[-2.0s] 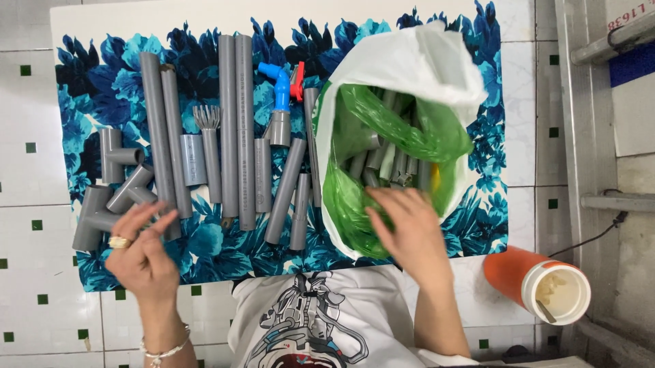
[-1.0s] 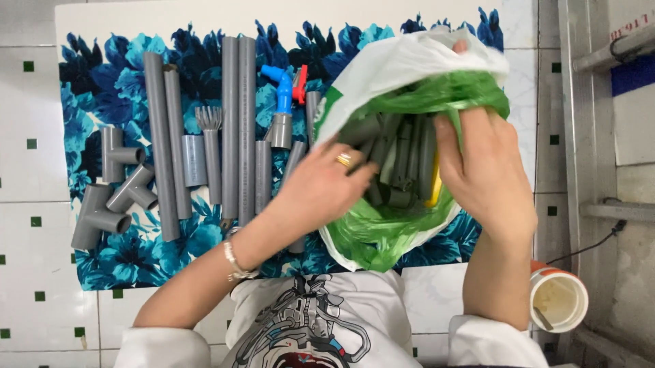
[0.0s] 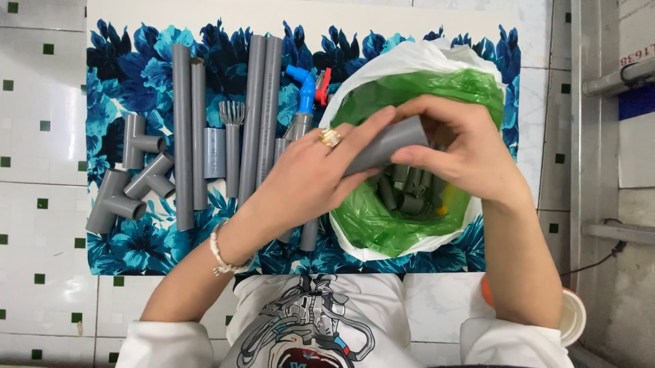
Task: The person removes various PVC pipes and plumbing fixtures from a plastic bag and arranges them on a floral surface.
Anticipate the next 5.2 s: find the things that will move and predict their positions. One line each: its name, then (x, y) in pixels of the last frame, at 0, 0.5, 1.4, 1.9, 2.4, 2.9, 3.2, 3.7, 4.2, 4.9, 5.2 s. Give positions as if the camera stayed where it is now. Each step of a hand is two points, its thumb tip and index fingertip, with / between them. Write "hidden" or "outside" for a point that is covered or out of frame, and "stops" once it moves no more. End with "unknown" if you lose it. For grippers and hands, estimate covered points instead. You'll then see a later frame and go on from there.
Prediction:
white plastic bag with green liner: (414, 148) (404, 155) (411, 157) (409, 158) (405, 152) (408, 150) (410, 151) (403, 149) (407, 143) (399, 146) (395, 149)
large gray PVC tee fitting: (384, 146) (100, 134) (101, 141) (99, 137) stops
left hand: (373, 173)/(384, 114) (122, 147)/(76, 108) (112, 146)/(83, 131) (105, 150)/(53, 124) (191, 174)/(179, 148) (311, 242)/(315, 220) (313, 244)/(319, 229) (326, 251)/(333, 222) (328, 255)/(336, 220) (334, 260)/(345, 220) (334, 257)/(345, 225)
right hand: (398, 154)/(389, 122) (426, 135)/(420, 118) (421, 139)/(417, 148) (416, 179)/(406, 165) (388, 205)/(378, 180) (431, 188)/(429, 182) (449, 172)/(460, 184) (440, 171)/(461, 181) (448, 148)/(480, 104) (428, 158)/(415, 149) (406, 169)/(409, 169)

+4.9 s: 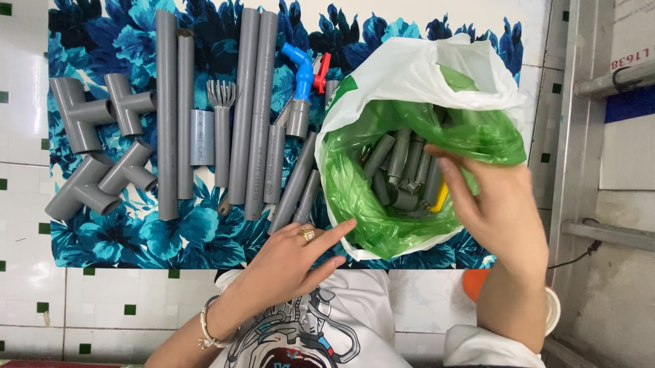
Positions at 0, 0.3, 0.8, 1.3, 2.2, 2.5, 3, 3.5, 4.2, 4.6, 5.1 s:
white plastic bag with green liner: (418, 146) (410, 148) (410, 151) (423, 166) (422, 162) (421, 162) (443, 157) (436, 165) (441, 152) (448, 149) (462, 162)
left hand: (341, 261)/(354, 220) (342, 258)/(354, 224) (348, 263)/(355, 244) (354, 301)/(345, 289) (327, 215)/(341, 220) (324, 225)/(334, 230) (353, 241)/(384, 212) (340, 263)/(362, 226) (335, 253)/(357, 219) (335, 249)/(352, 212) (324, 236)/(340, 206)
right hand: (449, 161)/(434, 151) (419, 169)/(420, 168) (420, 182)/(420, 167) (400, 205)/(396, 179) (380, 182)/(385, 179) (406, 172)/(402, 161) (471, 109)/(482, 56) (431, 147)/(428, 105) (460, 139)/(457, 89) (502, 136)/(514, 91) (481, 132)/(463, 114)

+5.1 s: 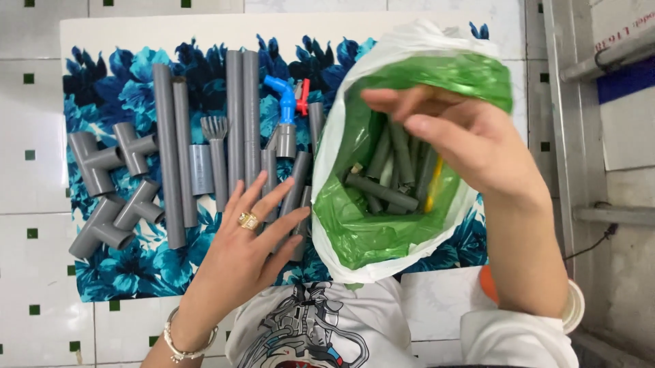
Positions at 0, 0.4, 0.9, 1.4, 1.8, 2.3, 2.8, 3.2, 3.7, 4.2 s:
white plastic bag with green liner: (404, 153) (398, 154) (402, 143) (416, 137) (423, 131) (413, 143) (396, 146) (386, 137) (379, 129) (377, 138)
left hand: (300, 241)/(310, 211) (300, 241)/(311, 214) (296, 250)/(306, 229) (312, 298)/(319, 288) (310, 342)/(299, 343) (304, 319)/(278, 322) (291, 296)/(255, 305) (285, 289)/(251, 299) (296, 288)/(266, 292) (335, 299)/(334, 301)
right hand: (409, 123)/(390, 110) (385, 181)/(367, 183) (363, 165)/(379, 165) (369, 143)/(375, 140) (405, 138)/(406, 134) (401, 148)/(398, 130) (402, 199)/(411, 184) (388, 200)/(390, 188) (374, 214)/(370, 184) (391, 155)/(388, 135)

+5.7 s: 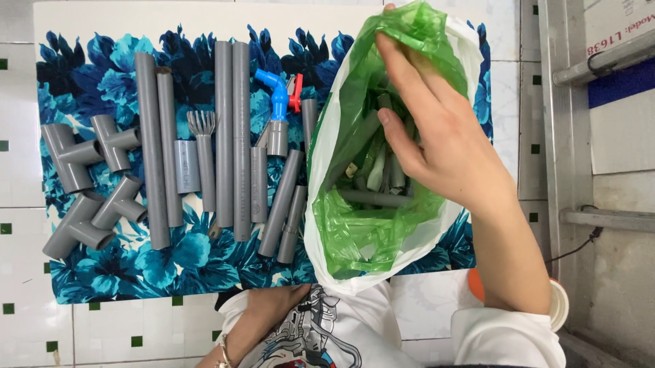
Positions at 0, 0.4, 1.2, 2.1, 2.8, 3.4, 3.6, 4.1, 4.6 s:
white plastic bag with green liner: (391, 151) (392, 151) (390, 147) (379, 147) (392, 151) (390, 158) (389, 159) (384, 163) (394, 153)
medium gray PVC pipe: hidden hidden hidden (391, 192) (402, 150) hidden hidden hidden hidden
left hand: (314, 285)/(295, 261) (301, 292)/(292, 302) (300, 291)/(287, 307) (289, 294)/(280, 294) (265, 293)/(264, 294) (267, 363)/(284, 321) (285, 316)/(316, 294) (380, 188)/(375, 176) (378, 179)/(369, 170)
right hand: (383, 110)/(379, 46) (398, 118)/(393, 88) (370, 139)/(359, 117) (408, 213)/(418, 188) (417, 170)/(410, 146) (427, 184)/(402, 143) (417, 185)/(393, 141) (428, 180)/(413, 161) (429, 169)/(432, 161)

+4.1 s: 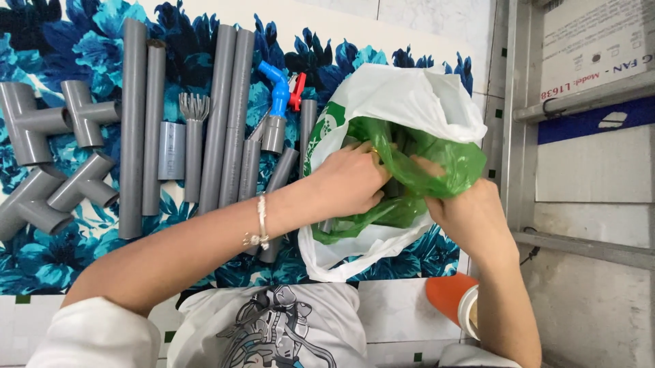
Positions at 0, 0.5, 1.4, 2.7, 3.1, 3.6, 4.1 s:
white plastic bag with green liner: (391, 166) (398, 157) (399, 158) (402, 175) (408, 157) (462, 138) hidden
medium gray PVC pipe: hidden hidden (428, 201) (388, 162) (267, 163) (175, 206) (186, 200)
left hand: (385, 188)/(381, 176) (379, 180)/(369, 171) (405, 145)/(389, 139) (357, 187)/(361, 155) (247, 174)/(241, 150) (159, 180)/(186, 180) (180, 177)/(201, 173)
right hand: (431, 186)/(419, 166) (431, 176)/(433, 169) (426, 216)/(422, 197) (362, 279)/(350, 220) (409, 247)/(414, 193) (561, 100)/(553, 78) unknown

